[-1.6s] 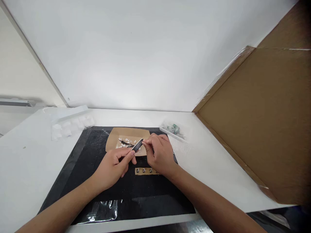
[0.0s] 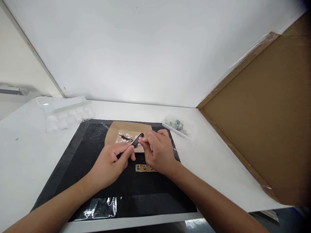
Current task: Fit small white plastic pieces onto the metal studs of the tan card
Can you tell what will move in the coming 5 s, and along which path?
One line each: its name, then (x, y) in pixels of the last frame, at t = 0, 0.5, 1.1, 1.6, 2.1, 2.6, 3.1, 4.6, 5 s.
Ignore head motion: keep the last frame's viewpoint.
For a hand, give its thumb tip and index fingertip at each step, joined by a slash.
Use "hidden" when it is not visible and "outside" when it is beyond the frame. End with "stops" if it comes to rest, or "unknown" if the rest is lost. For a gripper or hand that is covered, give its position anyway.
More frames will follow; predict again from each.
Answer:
small white plastic piece: (139, 139) (142, 138) (153, 132) (154, 133) (149, 139) (144, 139) (144, 139) (142, 140) (142, 140)
left hand: (135, 145)/(133, 160) (135, 145)/(133, 158) (135, 144)/(132, 158) (134, 145)/(130, 157) (134, 145)/(132, 156) (135, 147)/(133, 159) (135, 146)/(136, 157) (138, 150)/(137, 153) (138, 152)/(138, 150)
right hand: (143, 138)/(147, 146) (144, 137)/(147, 143) (155, 134)/(156, 136) (155, 134)/(156, 136) (148, 140)/(151, 141) (147, 139)/(148, 143) stops

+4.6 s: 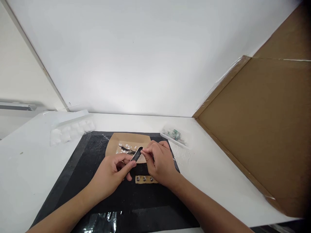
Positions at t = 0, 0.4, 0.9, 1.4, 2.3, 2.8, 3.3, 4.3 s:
left hand: (137, 161)/(137, 165) (138, 163)/(137, 161) (139, 164)/(138, 167) (139, 164)/(138, 166) (138, 163)/(138, 165) (136, 163)/(137, 170) (136, 162)/(134, 174) (136, 163)/(138, 167)

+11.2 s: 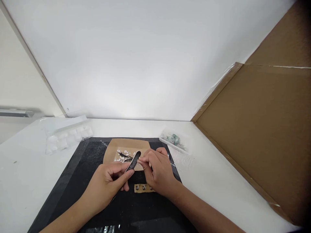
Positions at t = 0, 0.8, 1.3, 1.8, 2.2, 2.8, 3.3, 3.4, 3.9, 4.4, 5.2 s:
black nail file: (132, 165) (133, 165) (133, 165) (133, 166) (133, 166) (133, 166) (132, 169) (131, 169) (132, 175) (133, 176) (134, 171)
small white plastic piece: (138, 160) (138, 161) (140, 158) (136, 163) (137, 162) (137, 162) (140, 157) (138, 160) (142, 156) (143, 155) (145, 153)
left hand: (134, 171)/(133, 180) (134, 172)/(136, 168) (135, 172)/(137, 164) (136, 172)/(138, 165) (135, 172)/(137, 165) (135, 173)/(136, 165) (136, 176)/(136, 164) (137, 176)/(136, 165) (139, 185)/(139, 164) (139, 189)/(142, 162) (137, 181)/(140, 161)
right hand: (143, 158)/(143, 164) (142, 159)/(142, 164) (142, 157)/(144, 162) (140, 161)/(142, 165) (141, 160)/(142, 165) (141, 159)/(143, 165) (143, 157)/(144, 161) (142, 159)/(143, 164) (145, 155)/(145, 160) (146, 154)/(146, 158) (148, 153)/(148, 156)

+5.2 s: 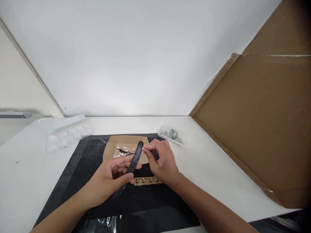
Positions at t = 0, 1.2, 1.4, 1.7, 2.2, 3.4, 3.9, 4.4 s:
black nail file: (133, 166) (123, 145) (122, 145) (121, 146) (124, 146) (129, 150) stops
small white plastic piece: (143, 148) (149, 142) (150, 141) (150, 141) (151, 142) (142, 152) stops
left hand: (135, 174)/(138, 155) (124, 152)/(127, 158) (120, 150)/(124, 161) (120, 150)/(123, 161) (124, 151)/(120, 163) (129, 158)/(133, 159) (129, 161)/(134, 160) (128, 159)/(133, 159)
right hand: (146, 148)/(146, 151) (151, 143)/(152, 147) (153, 142)/(154, 146) (153, 141)/(154, 146) (153, 143)/(154, 146) (144, 153)/(144, 153) stops

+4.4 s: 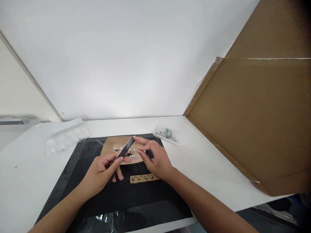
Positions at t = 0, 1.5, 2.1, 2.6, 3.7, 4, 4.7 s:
small white plastic piece: (137, 150) (135, 154) (135, 151) (133, 152) (128, 158) stops
right hand: (139, 151)/(140, 152) (136, 154)/(137, 155) (137, 150)/(138, 153) (136, 152)/(137, 156) (132, 153)/(135, 161) stops

